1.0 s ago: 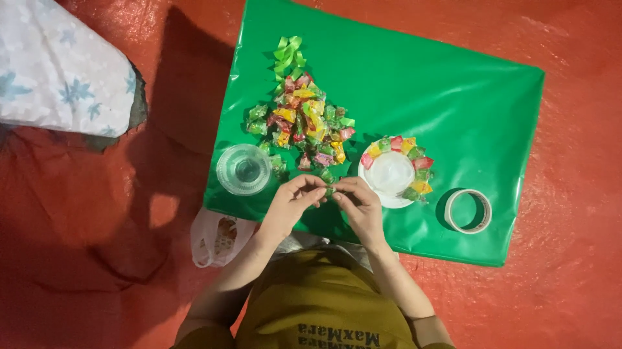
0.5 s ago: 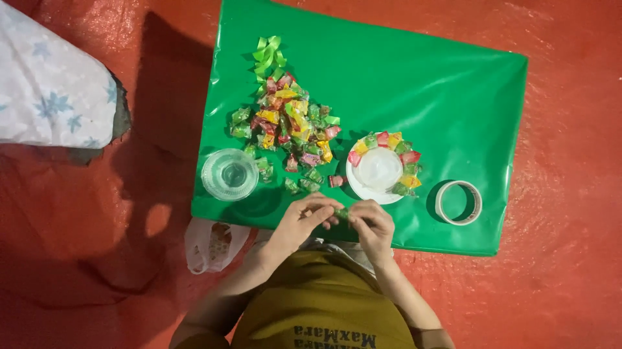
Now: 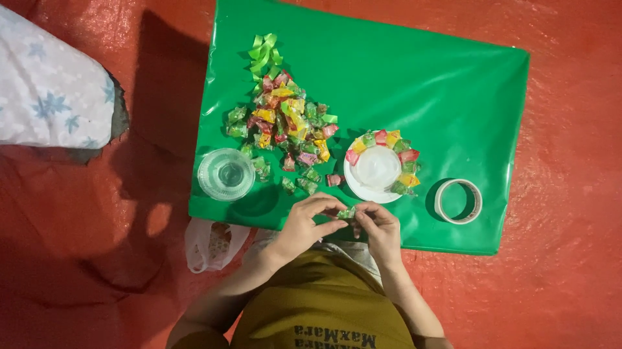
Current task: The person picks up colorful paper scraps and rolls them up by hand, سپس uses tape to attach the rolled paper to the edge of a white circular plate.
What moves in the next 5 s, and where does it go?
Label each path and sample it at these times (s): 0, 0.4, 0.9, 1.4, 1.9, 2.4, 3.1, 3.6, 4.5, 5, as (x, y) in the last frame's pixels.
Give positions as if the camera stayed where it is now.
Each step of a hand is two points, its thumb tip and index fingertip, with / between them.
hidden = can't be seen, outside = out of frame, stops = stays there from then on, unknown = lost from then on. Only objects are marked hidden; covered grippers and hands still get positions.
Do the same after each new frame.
green wrapped paper piece: (346, 213) (346, 189) (355, 166) stops
left hand: (345, 223)/(344, 207) (342, 194)/(343, 184) (350, 155)/(348, 162) (355, 159)/(345, 168) (354, 172)/(346, 166) (353, 177)/(351, 169) (356, 166)/(348, 166) (334, 181)/(330, 174) (294, 176)/(295, 168) (303, 172)/(294, 177)
right hand: (357, 213)/(358, 209) (385, 208)/(388, 197) (384, 189)/(386, 180) (380, 189)/(382, 179) (381, 188)/(381, 179) (380, 189)/(380, 179) (380, 188)/(380, 179) (358, 221)/(351, 218) (336, 219)/(331, 217) (335, 218)/(332, 217)

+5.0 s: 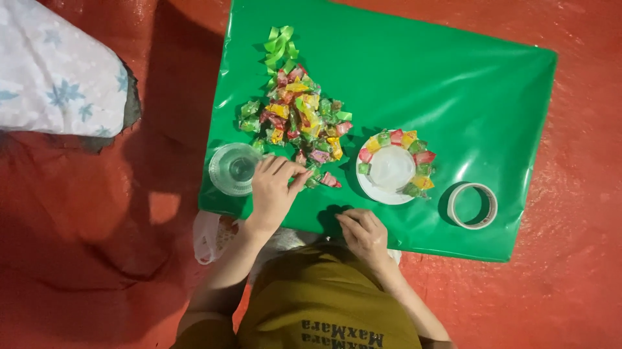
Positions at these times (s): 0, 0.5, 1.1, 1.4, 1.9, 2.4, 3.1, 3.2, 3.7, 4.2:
yellow wrapped paper piece: (278, 111) (278, 111) (278, 111) (278, 111) (278, 111) (278, 111) (293, 125) (295, 127) (308, 139) (343, 198)
left hand: (312, 170)/(303, 175) (296, 164)/(291, 172) (312, 185)/(311, 159) (306, 188)/(311, 159) (293, 185)/(305, 159) (310, 187)/(318, 173) (282, 122)/(287, 109) (277, 118)/(278, 98) (304, 154)/(309, 138) (338, 202)/(345, 190)
right hand: (342, 218)/(339, 217) (342, 219)/(337, 216) (341, 220)/(338, 216) (342, 220)/(340, 217) (330, 200)/(335, 177) (335, 203)/(331, 192) (327, 197)/(331, 182) (329, 198)/(333, 180) (330, 203)/(333, 186) (352, 197)/(352, 195)

